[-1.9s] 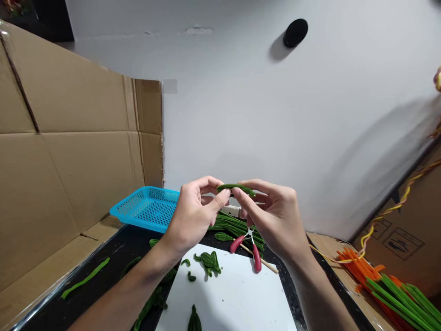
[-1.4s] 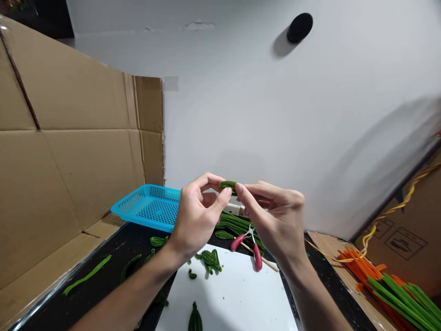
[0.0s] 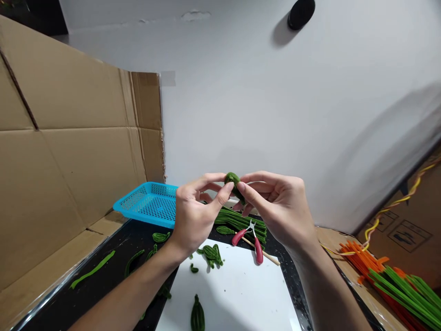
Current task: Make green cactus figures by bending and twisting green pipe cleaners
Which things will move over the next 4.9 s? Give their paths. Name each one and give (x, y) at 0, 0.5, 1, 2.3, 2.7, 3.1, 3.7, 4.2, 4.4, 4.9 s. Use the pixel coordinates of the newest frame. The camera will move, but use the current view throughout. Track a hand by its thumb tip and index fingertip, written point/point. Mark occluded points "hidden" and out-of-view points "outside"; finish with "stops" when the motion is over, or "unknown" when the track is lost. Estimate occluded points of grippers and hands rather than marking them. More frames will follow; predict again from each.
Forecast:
green pipe cleaner cactus pad: (234, 184) (232, 183) (231, 184) (245, 182) (237, 187) (237, 185) (239, 188) (234, 187) (237, 186) (243, 182)
left hand: (234, 183)/(233, 179) (237, 185)/(233, 175) (234, 184)/(231, 179) (240, 187)/(232, 201) (238, 192)/(223, 206) (237, 187)/(237, 198) (237, 192)/(234, 199) (238, 187)/(236, 186) (243, 190)/(238, 195) (246, 197)/(237, 172)
right hand: (232, 186)/(233, 188) (230, 185)/(230, 181) (231, 190)/(232, 190) (246, 178)/(251, 172) (236, 191)/(239, 197) (231, 189)/(232, 188) (232, 188)/(235, 192) (231, 189)/(236, 185) (230, 193)/(233, 185) (241, 177)/(247, 178)

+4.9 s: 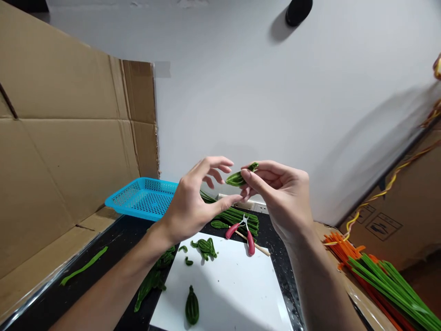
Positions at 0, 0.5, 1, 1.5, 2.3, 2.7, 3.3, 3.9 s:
green pipe cleaner cactus pad: (239, 177) (242, 178) (241, 186) (240, 178) (245, 184) (243, 184) (244, 176) (239, 175)
left hand: (241, 192)/(233, 168) (240, 182)/(239, 183) (242, 190)/(239, 204) (235, 175)/(235, 184) (243, 178)/(240, 193) (244, 183)/(236, 197) (245, 185)/(244, 189) (236, 176)/(232, 181)
right hand: (238, 172)/(242, 174) (245, 170)/(249, 190) (241, 171)/(259, 198) (246, 165)/(256, 197) (245, 167)/(252, 190) (242, 171)/(255, 199) (244, 169)/(245, 187) (235, 176)/(245, 193)

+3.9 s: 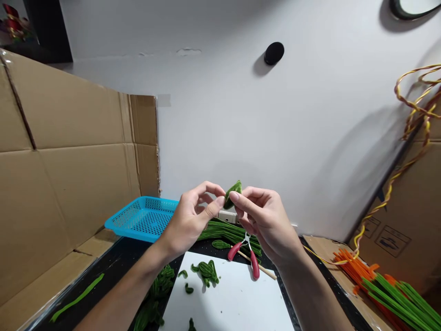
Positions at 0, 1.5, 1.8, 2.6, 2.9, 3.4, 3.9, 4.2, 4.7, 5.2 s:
green pipe cleaner cactus pad: (232, 194) (238, 213) (236, 203) (243, 201) (239, 203) (238, 198) (240, 205) (240, 205) (234, 206) (240, 214)
left hand: (229, 195)/(227, 199) (237, 211)/(232, 220) (230, 202)/(229, 212) (241, 207)/(243, 214) (236, 206)/(235, 207) (236, 204)/(237, 207) (241, 214)/(240, 221) (244, 216)/(239, 218) (247, 215)/(244, 221) (253, 220)/(250, 227)
right hand: (227, 195)/(239, 211) (240, 199)/(239, 196) (243, 187)/(241, 203) (247, 184)/(246, 201) (238, 193)/(234, 202) (237, 202)/(235, 185) (237, 207)/(236, 195) (238, 206)/(234, 193) (232, 205)/(229, 192) (235, 204)/(236, 208)

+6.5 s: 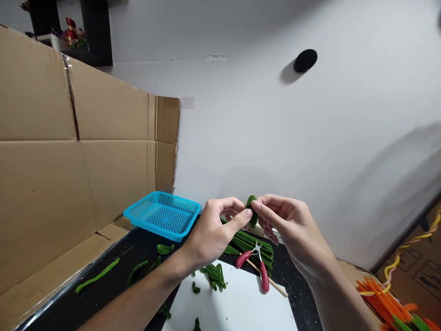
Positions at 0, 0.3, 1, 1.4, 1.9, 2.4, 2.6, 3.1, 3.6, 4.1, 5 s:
green pipe cleaner cactus pad: (252, 210) (253, 209) (250, 208) (252, 211) (257, 211) (270, 227) (263, 225) (253, 224) (257, 228) (258, 217) (253, 212)
left hand: (260, 210)/(255, 224) (259, 208)/(251, 221) (255, 207)/(257, 213) (250, 208)/(254, 217) (261, 217)/(257, 222) (262, 225)/(264, 239) (253, 230)/(263, 236) (253, 231)/(256, 233) (250, 228)/(255, 239) (257, 222)/(256, 216) (256, 225)/(242, 240)
right hand: (247, 205)/(254, 217) (247, 203)/(254, 217) (242, 210)/(251, 222) (244, 211)/(253, 223) (261, 196)/(255, 207) (263, 220)/(265, 218) (265, 219)/(268, 210) (259, 217)/(253, 219) (265, 220)/(265, 247) (263, 212)/(264, 231) (249, 216)/(248, 219)

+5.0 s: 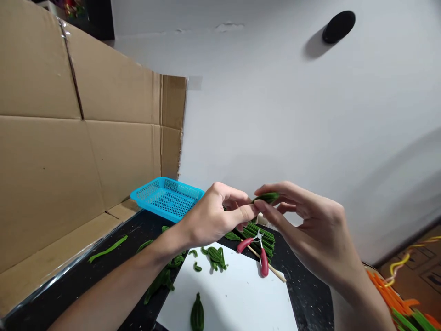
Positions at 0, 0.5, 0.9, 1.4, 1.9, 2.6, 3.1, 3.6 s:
green pipe cleaner cactus pad: (266, 198) (266, 203) (265, 205) (253, 206) (255, 207) (244, 245) (228, 263) (238, 264)
left hand: (265, 212)/(249, 227) (271, 220)/(255, 230) (272, 219)/(252, 234) (262, 217)/(244, 229) (267, 236)/(267, 234) (236, 249)/(222, 248) (209, 253)/(207, 246) outside
right hand: (258, 203)/(257, 206) (266, 207)/(269, 206) (264, 206)/(270, 214) (257, 201)/(258, 212) (253, 210)/(252, 213) (250, 218)/(247, 207) (287, 208)/(272, 199) (304, 205)/(291, 196)

